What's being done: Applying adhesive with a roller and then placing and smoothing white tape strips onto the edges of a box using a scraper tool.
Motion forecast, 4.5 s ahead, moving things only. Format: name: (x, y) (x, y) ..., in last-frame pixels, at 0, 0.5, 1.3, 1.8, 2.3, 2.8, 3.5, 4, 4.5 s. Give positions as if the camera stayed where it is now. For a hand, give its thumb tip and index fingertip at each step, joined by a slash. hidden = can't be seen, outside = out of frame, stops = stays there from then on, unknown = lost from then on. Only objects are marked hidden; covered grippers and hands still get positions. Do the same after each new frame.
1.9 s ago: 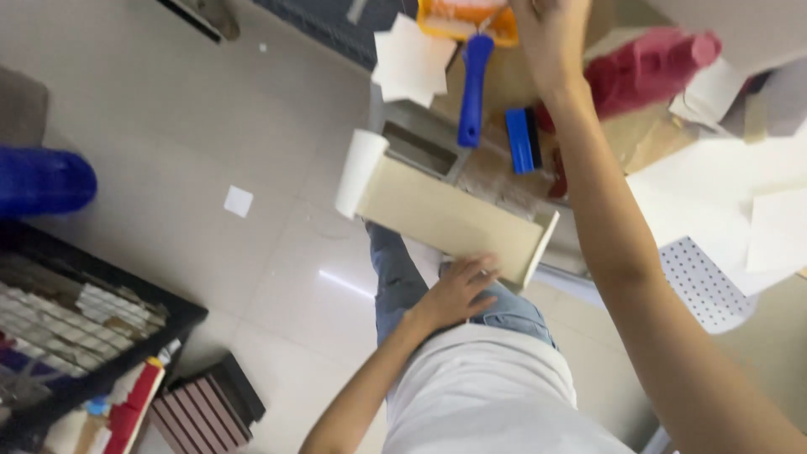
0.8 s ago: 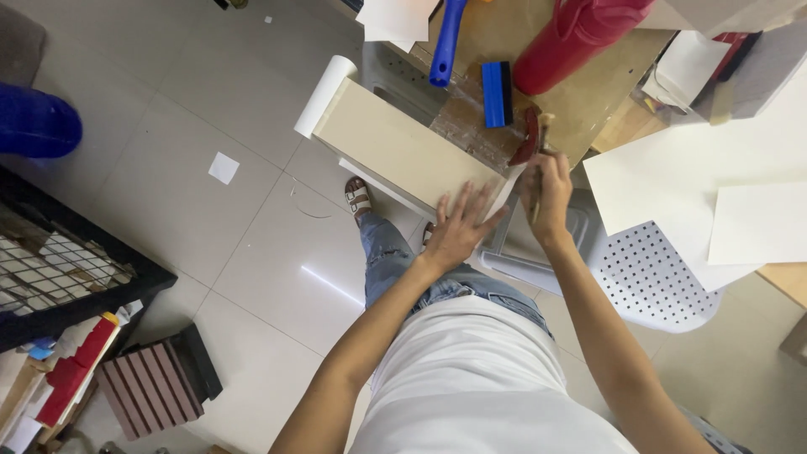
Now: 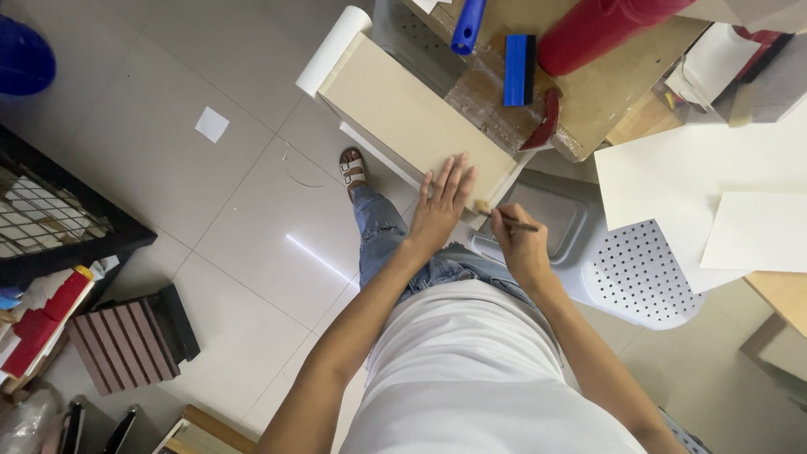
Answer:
small wooden-handled brush: (508, 221) (514, 209) (610, 80) outside outside stops
blue scraper with black edge: (518, 69) (518, 69) (518, 69) (515, 68) (511, 66) (517, 174) (476, 218) (461, 198) (443, 213)
left hand: (453, 199)/(476, 167) (456, 196)/(476, 166) (458, 199)/(477, 170) (443, 175)/(473, 164) (444, 200)/(476, 179) (440, 188)/(487, 166) (440, 190)/(486, 168) (483, 187)/(480, 181) (509, 167)/(512, 159)
right hand: (501, 210)/(502, 214) (500, 209)/(500, 214) (582, 76)/(576, 81) outside (500, 88)/(530, 77) (507, 180)/(526, 169) (496, 199)/(495, 193) (487, 185)/(486, 187) (471, 201)/(475, 205)

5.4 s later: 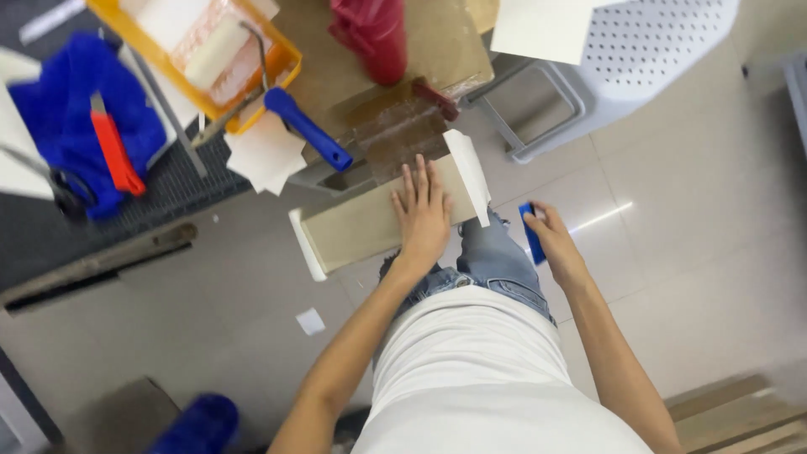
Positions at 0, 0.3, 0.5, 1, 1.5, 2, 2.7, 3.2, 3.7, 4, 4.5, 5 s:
blue scraper with black edge: (533, 233) (478, 157) (465, 149) (475, 187) (472, 174) (471, 179) (480, 209) (445, 159) (462, 177) (493, 217) (485, 217) (456, 179)
left hand: (448, 196)/(434, 160) (450, 196)/(436, 166) (452, 193)/(440, 164) (453, 195)/(430, 180) (456, 211)/(462, 223) (484, 211)/(480, 213) (481, 213)/(481, 216) (480, 218)/(483, 221) (480, 216)/(482, 218) stops
right hand: (524, 212)/(526, 204) (476, 165)/(469, 138) (465, 154)/(455, 134) (480, 186)/(466, 176) (478, 179)/(464, 168) (477, 189)/(464, 183) (482, 204)/(467, 203) (445, 161)/(434, 149) (465, 176)/(445, 165) (504, 217)/(488, 227) (495, 219)/(481, 227) (462, 179)/(444, 169)

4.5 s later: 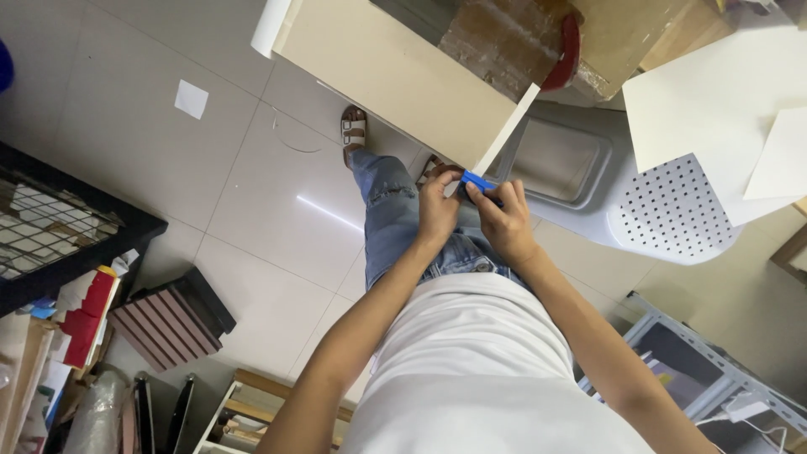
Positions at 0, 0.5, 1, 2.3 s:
blue scraper with black edge: (479, 184) (504, 127) (511, 104) (479, 148)
right hand: (482, 195)/(468, 187) (507, 134)/(508, 107) (508, 123)/(516, 91) (481, 159)/(483, 129)

